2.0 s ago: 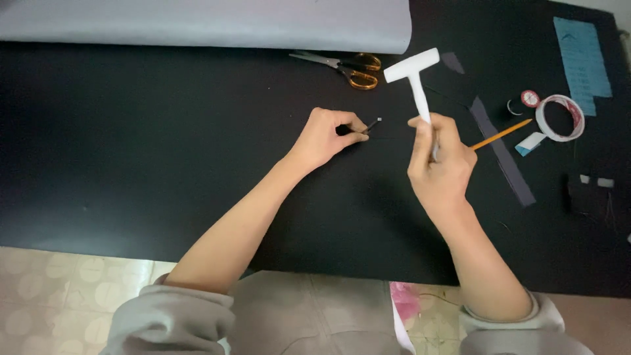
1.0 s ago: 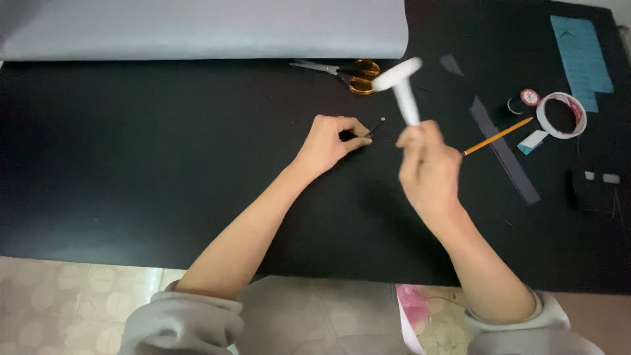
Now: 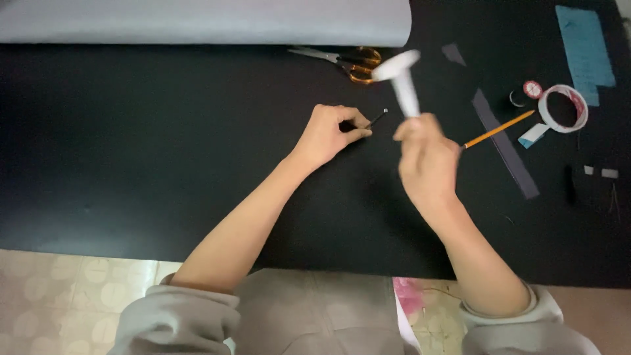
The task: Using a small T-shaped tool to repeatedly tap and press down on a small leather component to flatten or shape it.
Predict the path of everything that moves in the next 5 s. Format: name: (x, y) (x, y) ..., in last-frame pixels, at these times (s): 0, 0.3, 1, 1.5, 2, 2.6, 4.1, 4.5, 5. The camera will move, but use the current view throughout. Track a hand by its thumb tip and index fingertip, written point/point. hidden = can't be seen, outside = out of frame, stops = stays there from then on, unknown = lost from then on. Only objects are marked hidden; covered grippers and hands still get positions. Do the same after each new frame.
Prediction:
white T-shaped mallet: (403, 87) (419, 82) (394, 87) (425, 76) (407, 84) (419, 92) (366, 140) (426, 103) (409, 128)
thin metal stitching chisel: (378, 118) (377, 119) (376, 117) (377, 116) (377, 118) (377, 118) hidden (388, 128) (381, 134)
left hand: (371, 130)/(371, 127) (372, 131)/(371, 127) (370, 129)/(372, 126) (370, 129)/(372, 124) (370, 130)/(371, 125) (371, 129)/(370, 125) (357, 138)/(368, 130) (363, 136)/(371, 129) (362, 134)/(370, 129)
right hand: (414, 127)/(402, 139) (425, 123)/(405, 136) (400, 130)/(393, 137) (429, 118)/(404, 132) (413, 123)/(395, 136) (415, 121)/(403, 116) (384, 140)/(380, 134) (397, 105)/(400, 121) (394, 121)/(394, 123)

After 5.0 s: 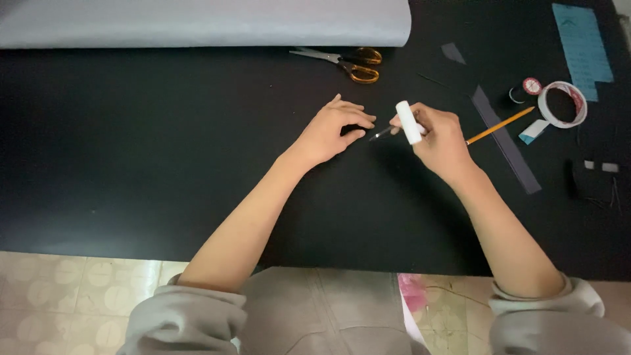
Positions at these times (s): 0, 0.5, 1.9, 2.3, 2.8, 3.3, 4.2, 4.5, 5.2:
white T-shaped mallet: (411, 125) (358, 159) (374, 120) (433, 70) (393, 75) (406, 80) (386, 88) (378, 94) (380, 91)
thin metal stitching chisel: (384, 132) hidden hidden (381, 114) (377, 117) stops
left hand: (364, 133)/(372, 128) (366, 132)/(374, 126) (377, 141)/(376, 130) (373, 135)/(372, 129) stops
right hand: (396, 119)/(396, 121) (369, 137)/(378, 140) (381, 124)/(381, 126) (418, 89)/(416, 92) (410, 107)/(403, 75) (423, 111)/(413, 81) (404, 117)/(393, 88) (398, 123)/(386, 97) (403, 122)/(387, 100)

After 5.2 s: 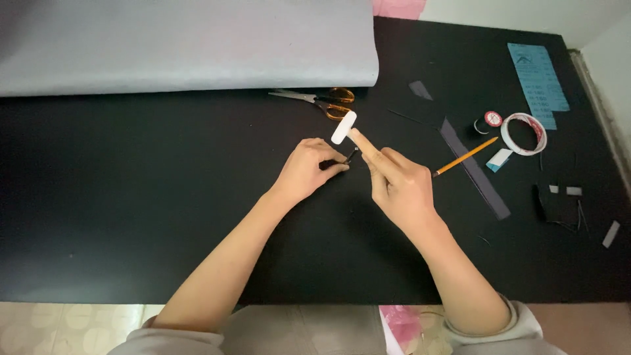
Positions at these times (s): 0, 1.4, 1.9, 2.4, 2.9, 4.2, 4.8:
white T-shaped mallet: (348, 130) (344, 137) (347, 134) (348, 134) (370, 123) (353, 131) (348, 138)
right hand: (372, 158)/(356, 139) (370, 160)/(351, 143) (372, 160)/(355, 140) (375, 162)/(356, 140) (390, 159)/(377, 131) (374, 164)/(359, 140) (368, 166)/(354, 147)

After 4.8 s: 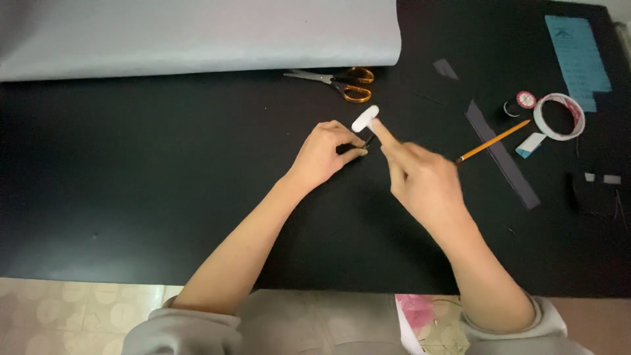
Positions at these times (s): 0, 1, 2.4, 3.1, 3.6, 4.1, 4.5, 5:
white T-shaped mallet: (369, 121) (378, 120) (343, 152) (414, 109) (377, 136) (358, 133) (367, 127) (372, 128)
left hand: (366, 151)/(366, 148) (353, 140)/(360, 139) (358, 155)/(359, 144) (358, 154)/(362, 145) (355, 151)/(365, 138) (354, 153)/(362, 151) (355, 152)/(365, 150) (360, 152)/(372, 139)
right hand: (390, 150)/(375, 130) (375, 134)/(378, 136) (364, 156)/(357, 151) (392, 120)/(391, 132) (373, 145)/(379, 143) (366, 142)/(368, 143) (366, 137)/(371, 137) (365, 142)/(373, 140)

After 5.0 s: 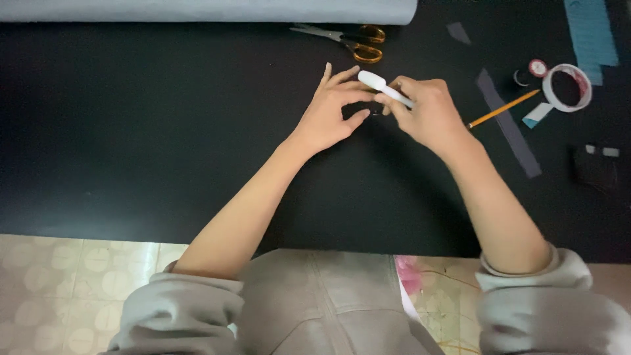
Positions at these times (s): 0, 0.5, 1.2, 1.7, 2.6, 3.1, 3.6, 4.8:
white T-shaped mallet: (384, 89) (443, 34) (438, 52) (440, 55) (403, 73) (411, 57) (436, 56) (383, 101)
thin metal stitching chisel: (374, 96) (371, 85) (373, 83) (372, 84) (372, 87) (378, 94) (379, 98) hidden
left hand: (370, 115)/(383, 101) (369, 104)/(367, 96) (367, 103)/(367, 97) (366, 103)/(366, 98) (367, 105)/(366, 100) (370, 108)/(370, 104) (372, 109)/(370, 106) (376, 117)/(377, 109)
right hand: (376, 103)/(384, 102) (432, 67)/(427, 52) (449, 88)/(441, 77) (442, 92)/(436, 88) (416, 100)/(416, 105) (420, 98)/(414, 93) (431, 98)/(416, 97) (391, 93)/(388, 103)

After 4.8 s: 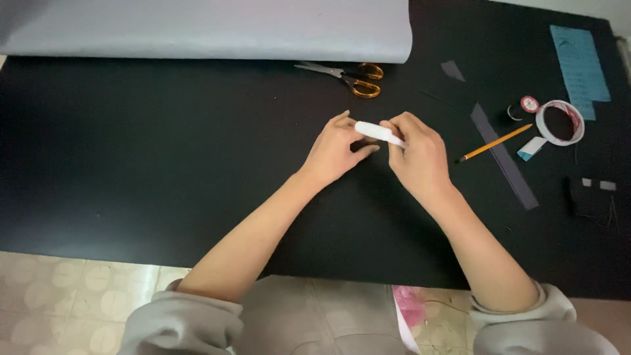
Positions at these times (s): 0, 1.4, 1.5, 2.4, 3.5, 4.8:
white T-shaped mallet: (381, 134) (364, 168) (384, 129) (365, 161) (353, 175) (393, 155)
left hand: (375, 148)/(375, 141) (326, 111)/(339, 91) (329, 112)/(343, 91) (361, 141)/(362, 126) stops
right hand: (387, 128)/(385, 136) (369, 151)/(370, 152) (383, 115)/(383, 132) (372, 130)/(374, 141) (361, 144)/(366, 148) (384, 137)/(380, 136)

